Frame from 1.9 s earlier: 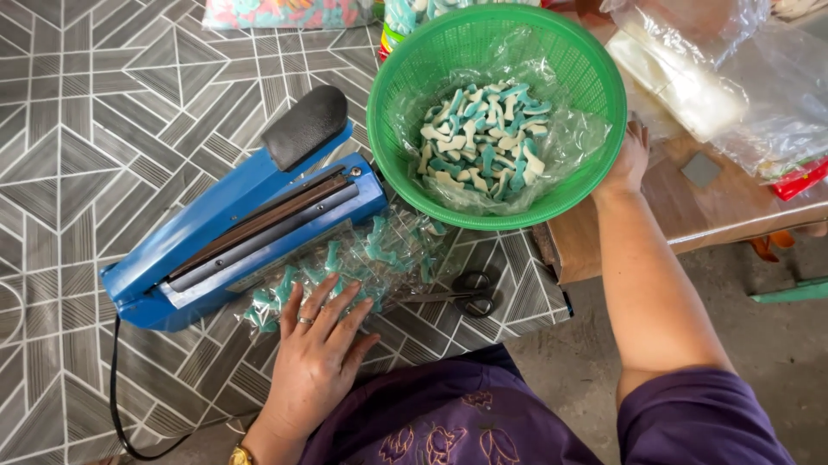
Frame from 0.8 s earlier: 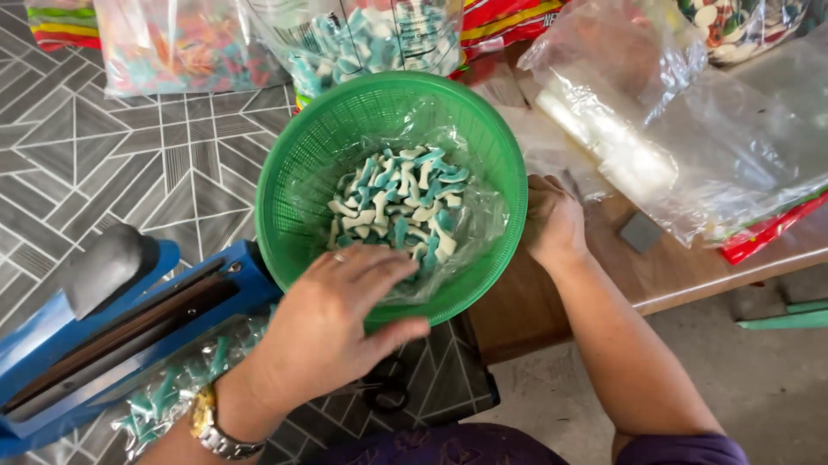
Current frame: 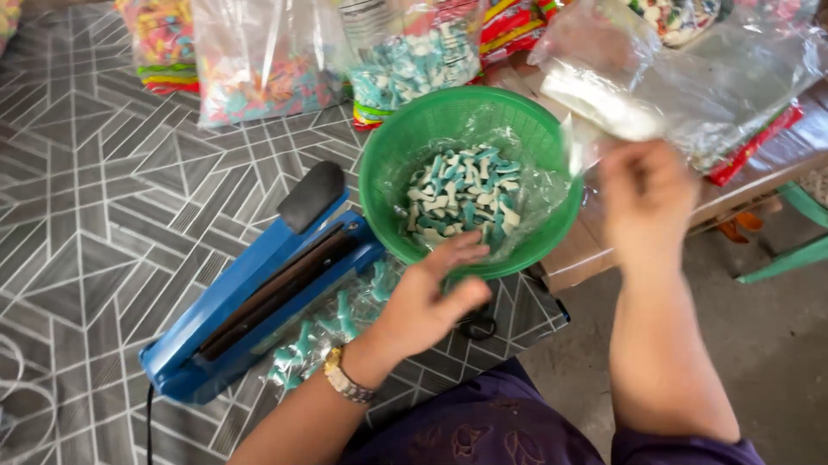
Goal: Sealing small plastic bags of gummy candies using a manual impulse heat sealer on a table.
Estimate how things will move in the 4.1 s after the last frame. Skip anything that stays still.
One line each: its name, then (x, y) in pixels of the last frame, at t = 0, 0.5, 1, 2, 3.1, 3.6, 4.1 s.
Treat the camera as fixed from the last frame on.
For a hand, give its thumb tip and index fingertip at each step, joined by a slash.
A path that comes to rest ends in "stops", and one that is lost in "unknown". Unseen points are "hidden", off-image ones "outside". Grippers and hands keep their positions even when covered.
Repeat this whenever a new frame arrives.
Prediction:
small clear plastic bag: (578, 149) (448, 264) (444, 297) (437, 309) (413, 308) (407, 305) (408, 313)
left hand: (475, 286)/(483, 241) (433, 287)/(452, 275) (418, 305)/(430, 299) (412, 307)/(414, 306) (400, 293)/(404, 287) (393, 294)/(397, 282) (401, 302)/(399, 291)
right hand: (603, 163)/(604, 171) (488, 279)/(496, 244) (505, 241)/(502, 238) (483, 259)/(481, 259) (418, 274)/(416, 264) (414, 270)/(417, 256) (411, 271)/(416, 261)

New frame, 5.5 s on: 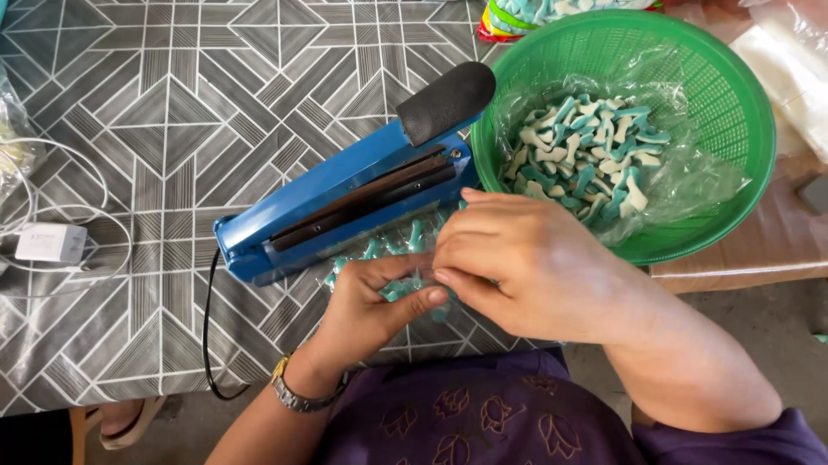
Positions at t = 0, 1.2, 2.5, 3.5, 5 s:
small clear plastic bag: (433, 294) (479, 306) (422, 238) (400, 211) (383, 202)
blue and white gummy candy: hidden (429, 258) hidden (417, 237) (390, 210)
left hand: (443, 299)/(445, 271) (432, 279)/(428, 276) (433, 288)/(425, 280) (403, 244)/(378, 248) (384, 245)/(386, 231)
right hand: (438, 266)/(458, 278) (453, 252)/(457, 251) (420, 263)/(422, 256) (436, 246)/(440, 226) (416, 194)/(405, 185)

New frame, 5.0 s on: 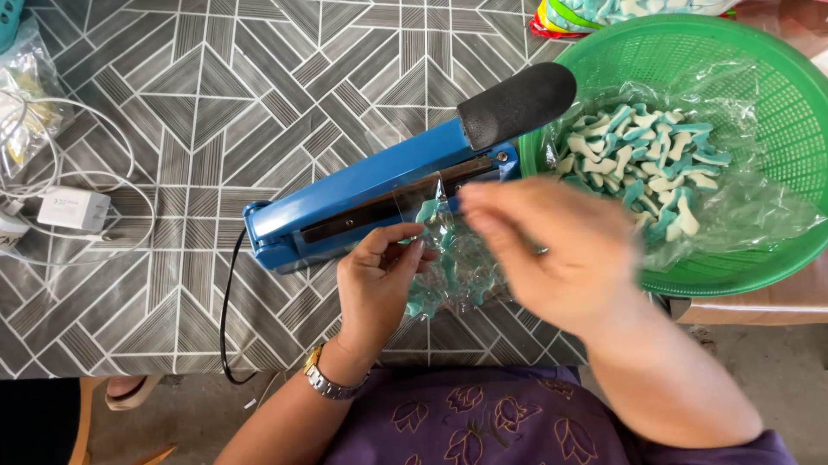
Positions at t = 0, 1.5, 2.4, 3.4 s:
blue impulse heat sealer: (395, 185) (389, 201) (389, 205) (384, 213)
small clear plastic bag: (422, 200) (409, 167) stops
left hand: (418, 245)/(421, 231) (420, 235)/(419, 219) (442, 264)/(448, 253) (432, 225)/(444, 240)
right hand: (476, 204)/(465, 193) (463, 97)/(465, 79) (433, 102)/(453, 105) (441, 104)/(453, 114)

